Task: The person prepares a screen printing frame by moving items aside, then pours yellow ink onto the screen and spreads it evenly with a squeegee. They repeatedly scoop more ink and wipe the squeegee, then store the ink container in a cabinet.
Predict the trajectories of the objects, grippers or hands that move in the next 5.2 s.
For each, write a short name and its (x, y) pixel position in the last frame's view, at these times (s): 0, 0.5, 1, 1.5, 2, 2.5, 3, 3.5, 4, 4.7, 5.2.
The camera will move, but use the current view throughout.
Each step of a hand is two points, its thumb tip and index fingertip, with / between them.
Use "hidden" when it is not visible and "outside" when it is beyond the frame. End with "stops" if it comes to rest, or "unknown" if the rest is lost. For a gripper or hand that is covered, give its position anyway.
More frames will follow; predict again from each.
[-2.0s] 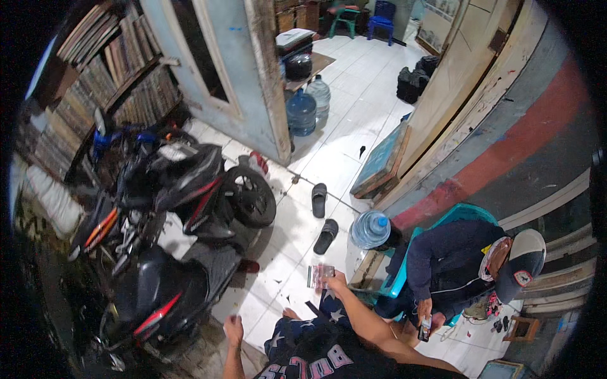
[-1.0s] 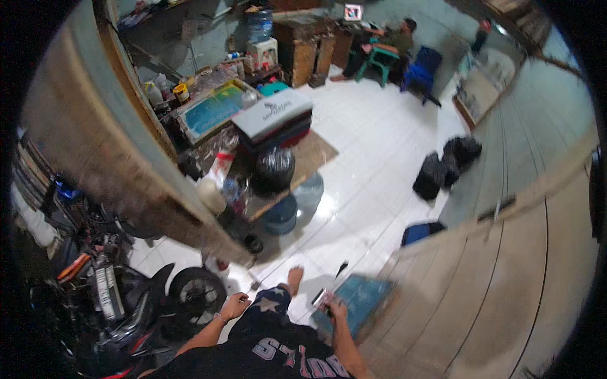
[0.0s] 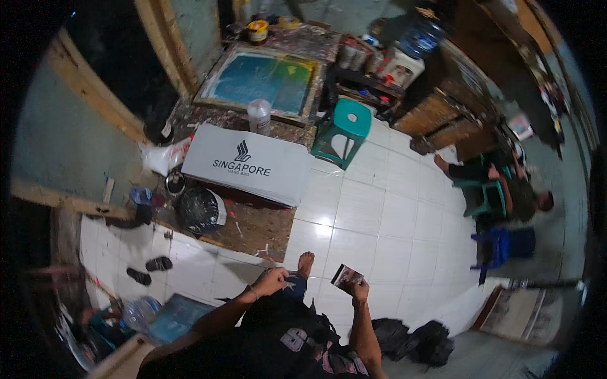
small wooden squeegee: (347, 279) (404, 227) (373, 134) (362, 124) (357, 117) (343, 102) (328, 85) (320, 86) (317, 90) stops
bunch of light gray Singapore-printed fabric sheets: (247, 164) (247, 164) (247, 164) (247, 164) (247, 164) (247, 164) (247, 164) (247, 164) (237, 162) (234, 170) (237, 165)
left hand: (289, 284)/(287, 277) (299, 186)/(283, 176) (282, 163)/(248, 172) (290, 175)/(252, 180) (290, 177)/(257, 178) (284, 172)/(260, 174) (279, 162)/(257, 168) (274, 163)/(255, 171) (261, 179)/(263, 180) (257, 198)/(255, 199) (257, 189)/(257, 193)
right hand: (351, 280)/(352, 276) (403, 218)/(401, 221) (377, 133)/(372, 131) (363, 124)/(360, 120) (358, 114)/(356, 113) (346, 102)/(343, 98) (332, 87)/(325, 80) (322, 86)/(315, 79) (319, 90)/(315, 85) stops

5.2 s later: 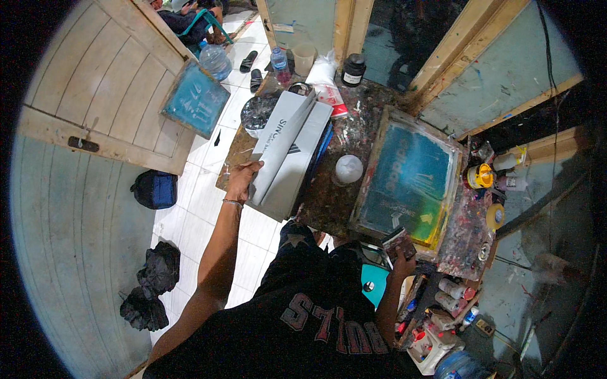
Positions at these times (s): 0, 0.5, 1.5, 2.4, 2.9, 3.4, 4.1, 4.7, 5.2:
small wooden squeegee: (398, 244) (401, 248) (400, 241) (401, 242) (407, 253) (434, 235) (443, 213) (427, 227) (418, 233)
left hand: (262, 163)/(262, 165) (256, 160)/(255, 160) (267, 161)/(264, 168) (306, 191)/(298, 165) (317, 202)/(313, 181) (377, 254)/(380, 236) (383, 250)/(383, 237) (383, 238)/(382, 227) (384, 238)/(381, 226)
right hand: (396, 246)/(405, 244) (400, 250)/(407, 247) (397, 243)/(405, 240) (399, 246)/(407, 239) (403, 255)/(414, 249) (431, 239)/(438, 233) (443, 217)/(450, 206) (432, 233)/(433, 221) (417, 240)/(417, 230)

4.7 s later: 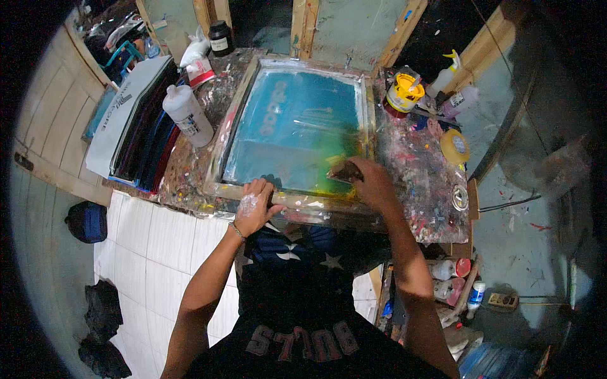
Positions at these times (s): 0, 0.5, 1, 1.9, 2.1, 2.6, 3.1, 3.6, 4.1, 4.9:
small wooden squeegee: (345, 172) (338, 189) (341, 199) (298, 198) (298, 201) (292, 203) (300, 200) (295, 201) (287, 197) hidden
left hand: (283, 208)/(273, 191) (283, 207)/(273, 190) (288, 208)/(278, 184) (128, 156)/(116, 147) (124, 155)/(115, 147) (126, 156)/(118, 145) (128, 157)/(119, 145) (124, 160)/(117, 147) (115, 156)/(106, 145) (115, 144)/(104, 131)
right hand: (357, 180)/(351, 160) (340, 201)/(334, 184) (339, 211)/(342, 190) (293, 205)/(291, 192) (289, 204)/(288, 194) (286, 205)/(282, 196) (291, 204)/(289, 193) (288, 203)/(286, 194) (274, 201)/(273, 193) (124, 112)/(132, 129)

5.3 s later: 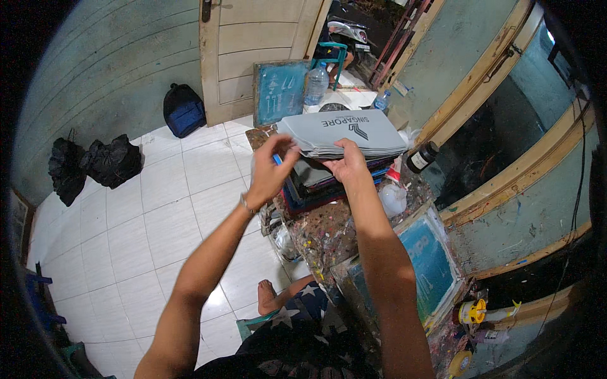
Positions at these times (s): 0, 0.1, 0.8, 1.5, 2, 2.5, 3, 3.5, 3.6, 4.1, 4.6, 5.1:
bunch of light gray Singapore-printed fabric sheets: (343, 133) (343, 132) (369, 99) (377, 97) (378, 99) (377, 100) (348, 146) (344, 136) (342, 139) (347, 137) stops
left hand: (301, 151)/(295, 141) (285, 152)/(288, 156) (298, 129)/(311, 140) (299, 132)/(310, 142) (298, 131)/(310, 141) (297, 131)/(309, 140) (294, 122)/(313, 130) (295, 115)/(296, 116) (291, 122)/(293, 123) (290, 119)/(290, 122) (272, 155)/(272, 148) (345, 326)/(357, 308)
right hand: (335, 140)/(332, 137) (340, 135)/(336, 133) (400, 93)/(385, 89) (405, 90)/(389, 82) (407, 89)/(391, 81) (405, 92)/(387, 84) (347, 164)/(342, 155) (321, 142)/(323, 141) (316, 146)/(317, 147) (322, 150)/(320, 153) (365, 326)/(364, 319) (367, 354)/(386, 346)

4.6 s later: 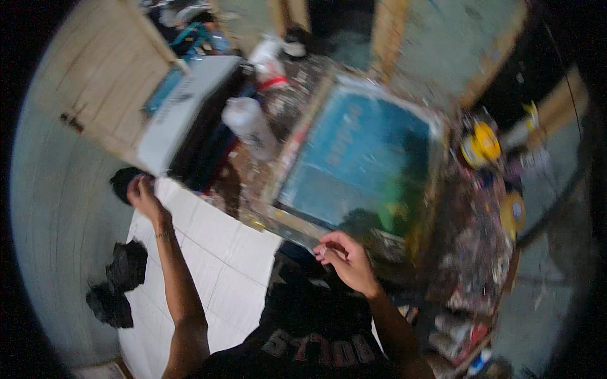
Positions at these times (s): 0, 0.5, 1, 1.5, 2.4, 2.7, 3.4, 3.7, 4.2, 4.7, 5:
can of yellow ink: (480, 146) (480, 146) (480, 146) (486, 144) (430, 223) (387, 237) (390, 211) (399, 183) (380, 169) (377, 167) (365, 164)
ink-covered plastic spoon: hidden (492, 141) (492, 141) (495, 139) (435, 214) (387, 221) (413, 213) (419, 193) (431, 171) (444, 174) (429, 165)
left hand: (148, 177)/(147, 173) (328, 254)/(327, 229) (329, 250)/(322, 235) (322, 252)/(323, 235) (383, 256)/(376, 187) (376, 257)/(370, 197) (375, 227)/(366, 176) (378, 209)/(377, 157) (363, 193)/(360, 147) (363, 190)/(356, 146) (352, 190)/(342, 145)
right hand: (324, 250)/(321, 242) (373, 271)/(386, 251) (449, 202)/(473, 192) (470, 146)/(496, 143) (408, 243)/(449, 208) (390, 271)/(426, 206) (417, 215)/(422, 215) (424, 184)/(425, 188) (461, 169)/(460, 172) (473, 176)/(474, 179) (460, 167)/(459, 170)

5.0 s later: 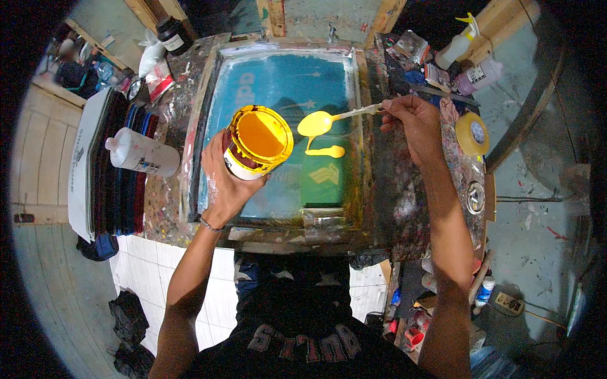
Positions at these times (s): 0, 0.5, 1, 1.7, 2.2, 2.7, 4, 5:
can of yellow ink: (257, 143) (293, 134) (248, 127) (239, 213) hidden hidden hidden hidden
ink-covered plastic spoon: (337, 117) (332, 105) (272, 106) (262, 229) (203, 265) (221, 271) (232, 268) (200, 287)
left hand: (263, 173)/(227, 131) (294, 167)/(258, 119) (275, 171)/(235, 124) (253, 220)/(210, 184) unknown
right hand: (387, 103)/(387, 106) (382, 78)/(381, 83) (306, 87)/(310, 75) (369, 222)/(373, 210) (243, 297)/(226, 271) (230, 303)/(214, 276) (238, 299)/(224, 274) (234, 293)/(221, 281)

